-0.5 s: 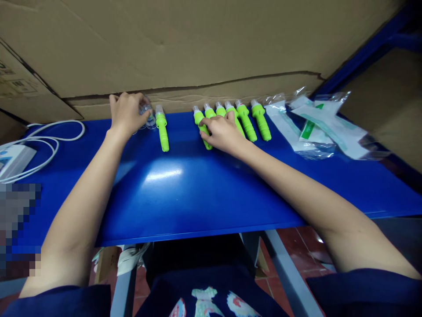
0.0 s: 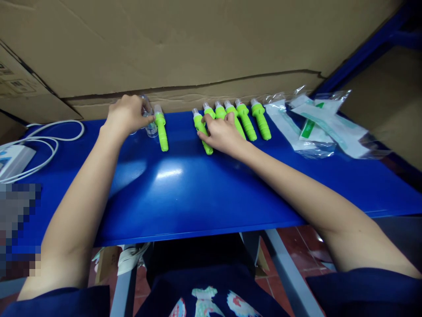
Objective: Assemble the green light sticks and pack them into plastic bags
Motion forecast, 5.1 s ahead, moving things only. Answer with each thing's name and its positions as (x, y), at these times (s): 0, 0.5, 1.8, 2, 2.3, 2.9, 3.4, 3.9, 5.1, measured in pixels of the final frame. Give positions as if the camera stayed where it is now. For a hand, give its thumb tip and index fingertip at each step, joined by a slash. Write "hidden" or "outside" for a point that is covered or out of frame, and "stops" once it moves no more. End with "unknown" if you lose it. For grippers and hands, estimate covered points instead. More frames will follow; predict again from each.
green light stick: (202, 131) (202, 132) (199, 105) (198, 105) (200, 109) (195, 111) (195, 116) (195, 122) (201, 120)
clear plastic cap: (150, 122) (149, 129) (156, 99) (157, 100) (162, 98) (167, 111) (170, 115) (175, 116) (175, 115)
left hand: (152, 119)/(146, 114) (154, 139)/(149, 128) (153, 91)/(157, 103) (153, 91)/(162, 103) (161, 91)/(168, 97) (184, 112)/(181, 98) (187, 129)/(183, 117) (188, 131)/(193, 112) (192, 128)/(193, 109)
right hand: (199, 131)/(202, 122) (200, 129)/(202, 119) (203, 111)/(202, 111) (208, 113)/(202, 112) (207, 114)/(203, 113) (205, 113)/(195, 107) (199, 123)/(198, 112) (190, 119)/(200, 132) (201, 111)/(207, 133)

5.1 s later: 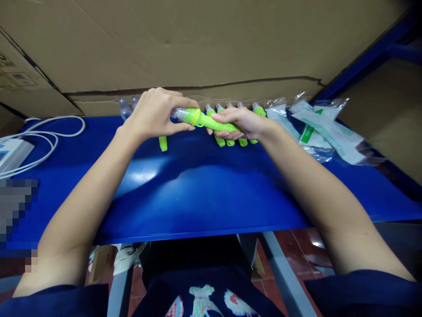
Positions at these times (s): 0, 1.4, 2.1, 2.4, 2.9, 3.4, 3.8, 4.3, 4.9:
green light stick: (163, 142) (163, 142) (163, 142) (163, 142) (161, 132) (159, 131) (161, 130) (159, 128) (174, 115)
green light stick: (204, 121) (193, 117) (197, 118) (191, 118) (188, 129) (180, 130) (169, 132) (169, 132) (177, 133)
clear plastic cap: (179, 114) (167, 110) (172, 112) (166, 105) (174, 120) (168, 116) (171, 113) (171, 113) (190, 116)
left hand: (195, 128)/(197, 109) (186, 125)/(186, 105) (188, 124)/(188, 109) (175, 121)/(175, 90) (169, 121)/(169, 114) (165, 131)/(166, 121) (162, 133)/(160, 120) (162, 125)/(151, 137) (166, 121)/(158, 110)
right hand: (206, 112)/(209, 134) (198, 128)/(203, 123) (201, 125)/(211, 130) (193, 125)/(200, 131) (193, 135)/(193, 131) (186, 150)/(186, 132) (184, 154)/(180, 148) (186, 152)/(181, 150) (199, 118)/(201, 116)

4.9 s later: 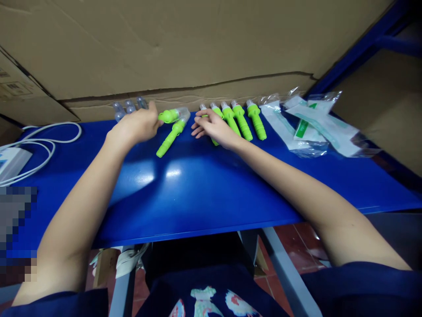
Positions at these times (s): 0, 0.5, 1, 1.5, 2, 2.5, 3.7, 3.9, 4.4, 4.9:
green light stick: (166, 117) (187, 122) (189, 130) (188, 125) (185, 125) (183, 123) (179, 135) (178, 134) (190, 133) (194, 136)
green light stick: (173, 135) (186, 138) (189, 144) (160, 150) (165, 148) (158, 139) (152, 134) stops
clear plastic cap: (185, 117) (201, 137) (199, 152) (186, 139) (172, 126) (159, 113) (151, 113) stops
left hand: (160, 123)/(153, 113) (186, 132)/(185, 117) (184, 151)/(181, 135) (178, 135)/(168, 120) (160, 131)/(157, 118) (161, 127)/(158, 116) (192, 132)/(182, 146) (190, 139)/(178, 146) (197, 143)/(188, 144) (197, 146)/(187, 146)
right hand: (193, 119)/(196, 116) (187, 111)/(199, 124) (187, 121)/(199, 130) (191, 117)/(201, 126) (185, 121)/(193, 125) (186, 119)/(194, 123) (184, 137)/(190, 131) (183, 141)/(187, 135) (191, 148)/(203, 141) (207, 144)/(203, 132)

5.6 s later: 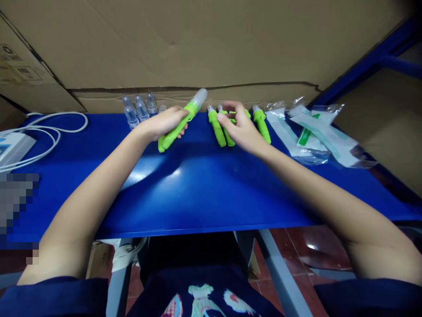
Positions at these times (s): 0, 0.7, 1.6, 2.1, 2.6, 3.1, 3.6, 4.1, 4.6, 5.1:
green light stick: (183, 121) (180, 129) (175, 128) stops
green light stick: (216, 126) (216, 126) (216, 126) (216, 122) (212, 124) (212, 137) (213, 141) (212, 142) (214, 124) (210, 117)
clear plastic cap: (131, 117) (131, 117) (131, 117) (132, 119) (133, 120) (131, 124) (132, 125) (131, 128) (133, 111) (171, 101)
left hand: (190, 113)/(191, 122) (187, 121)/(184, 118) (142, 82)/(143, 80) unknown
right hand: (213, 115)/(216, 105) (179, 144)/(185, 126) (181, 130)/(184, 127) (218, 129)/(217, 131) (214, 136)/(211, 133) (203, 125)/(210, 115) (203, 130)/(206, 117) (203, 133)/(201, 122) (201, 123)/(199, 115) (202, 123)/(196, 111)

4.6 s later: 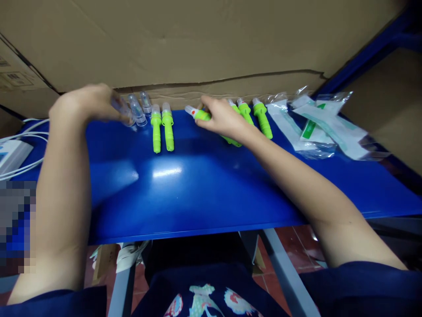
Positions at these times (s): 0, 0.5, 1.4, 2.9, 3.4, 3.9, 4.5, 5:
green light stick: (210, 122) (204, 115) (201, 127) (193, 128) (195, 132) (194, 131) (196, 131) (199, 132)
clear plastic cap: (124, 113) (162, 101) (176, 120) (172, 122) (174, 129) (172, 129) (175, 127) (174, 122)
left hand: (133, 125)/(123, 116) (161, 87)/(162, 105) (191, 126)/(186, 123) (182, 133)/(180, 123) (178, 141)/(181, 127) unknown
right hand: (197, 121)/(194, 113) (197, 121)/(191, 109) (185, 139)/(189, 112) (193, 130)/(199, 137) (198, 141)/(197, 133) (197, 141)/(196, 129) (196, 136)/(205, 139) (194, 134)/(200, 137)

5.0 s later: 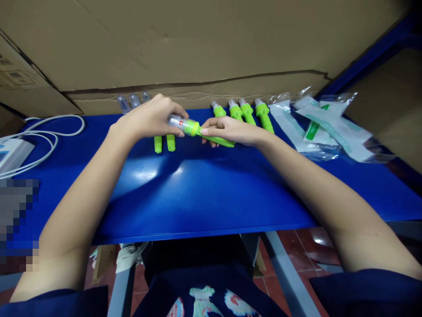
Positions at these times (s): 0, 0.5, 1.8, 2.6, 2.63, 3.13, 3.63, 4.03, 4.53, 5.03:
green light stick: (202, 132) (196, 125) (197, 127) (196, 131) (196, 131) (196, 132) (191, 129) (186, 125) (182, 127) (181, 125)
clear plastic cap: (176, 122) (172, 115) (183, 117) (189, 112) (189, 112) (190, 113) (182, 111) (180, 107) stops
left hand: (184, 134)/(185, 121) (183, 130)/(182, 118) (163, 112)/(159, 100) (160, 114)/(158, 103) (160, 114)/(158, 103) (158, 112)/(156, 104) (157, 113)/(154, 104) (156, 113)/(153, 104) stops
right hand: (196, 134)/(203, 137) (198, 134)/(201, 129) (202, 140)/(202, 131) (199, 148)/(201, 139) (199, 148)/(201, 140) (198, 149)/(200, 141) (195, 146)/(197, 137) (189, 142)/(191, 133) (186, 150)/(181, 136) (198, 129)/(194, 119)

